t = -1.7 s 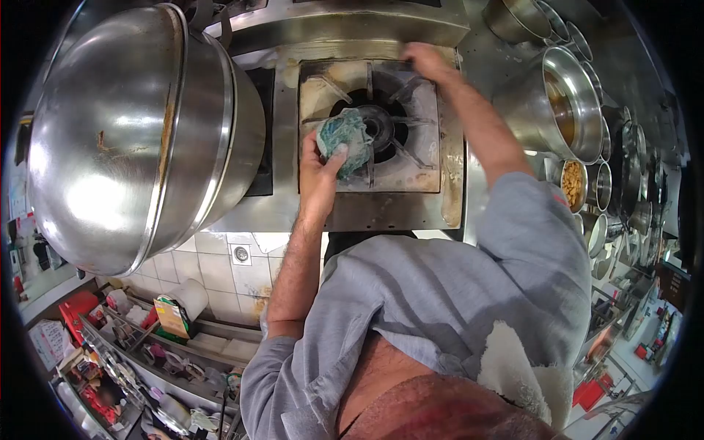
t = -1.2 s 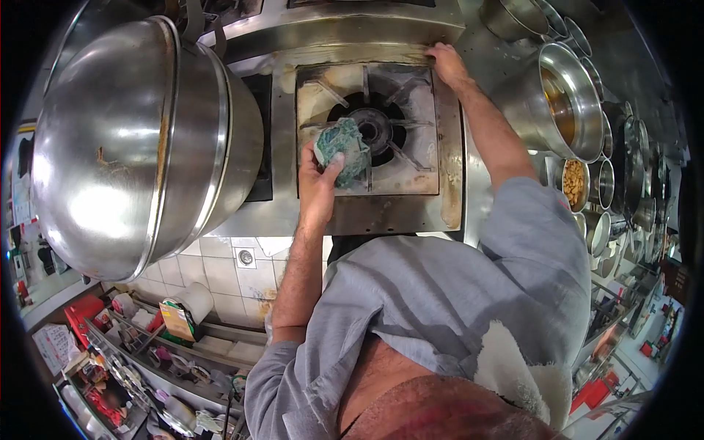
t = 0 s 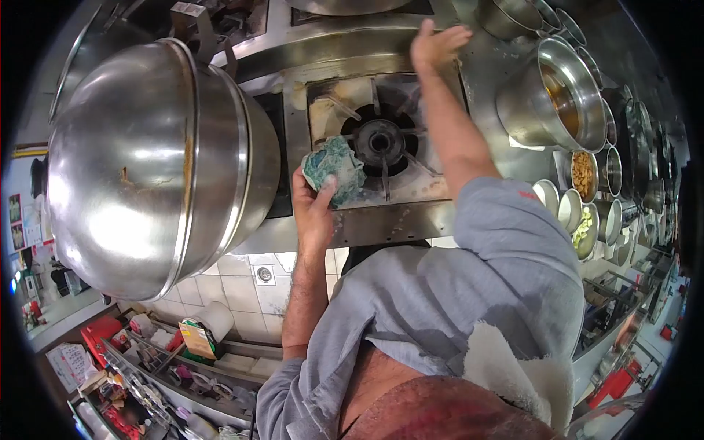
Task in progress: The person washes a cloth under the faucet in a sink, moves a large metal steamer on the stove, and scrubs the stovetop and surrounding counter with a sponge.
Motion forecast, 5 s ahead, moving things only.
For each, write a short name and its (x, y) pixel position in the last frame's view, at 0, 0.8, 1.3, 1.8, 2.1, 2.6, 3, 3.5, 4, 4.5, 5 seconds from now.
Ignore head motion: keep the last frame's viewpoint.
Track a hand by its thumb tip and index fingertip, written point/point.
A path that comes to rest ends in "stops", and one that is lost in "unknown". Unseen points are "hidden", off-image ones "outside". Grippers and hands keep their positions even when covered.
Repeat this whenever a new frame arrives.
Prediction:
green and white cloth: (334, 169) (336, 176) (334, 183) (339, 180) (330, 184) (324, 181) (329, 184) (324, 182) (313, 182) (333, 176) (330, 178)
left hand: (331, 175)/(317, 158) (334, 182)/(320, 165) (333, 188)/(320, 172) (337, 185)/(325, 170) (330, 188)/(317, 173) (324, 187)/(310, 171) (328, 188)/(316, 173) (324, 188)/(311, 173) (314, 186)/(302, 173) (333, 182)/(321, 167) (328, 183)/(315, 168)
right hand: (422, 19)/(458, 24) (379, 35)/(377, 19) (387, 32)/(384, 15) (389, 33)/(385, 18) (339, 38)/(337, 25) (417, 36)/(405, 21) (373, 50)/(347, 35) (372, 50)/(346, 36) (392, 45)/(364, 29) (424, 37)/(418, 17) (309, 51)/(292, 47)

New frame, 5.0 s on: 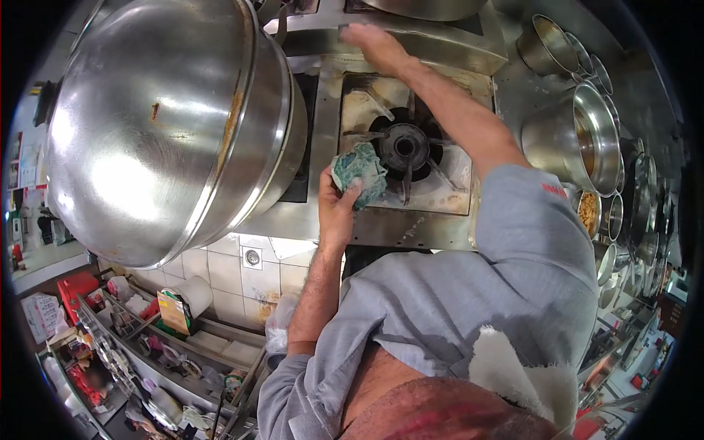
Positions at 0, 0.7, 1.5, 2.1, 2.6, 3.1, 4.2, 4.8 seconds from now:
green and white cloth: (360, 173) (360, 169) (376, 165) (376, 171) (392, 165) (404, 169) (406, 164) (377, 162)
small dark scouring sponge: (344, 33) (364, 58) (328, 65) (332, 63) (464, 77) (475, 90) (489, 83) (502, 77)
left hand: (357, 177)/(346, 159) (360, 174)/(350, 155) (373, 170)/(362, 153) (373, 175)/(362, 157) (389, 168)/(379, 149) (402, 174)/(393, 152) (403, 168)/(393, 147) (376, 167)/(367, 147)
right hand: (357, 42)/(341, 34) (376, 68)/(360, 59) (351, 71)/(341, 67) (349, 70)/(338, 65) (466, 80)/(463, 72) (475, 93)/(474, 88) (479, 93)/(474, 84) (493, 70)/(489, 68)

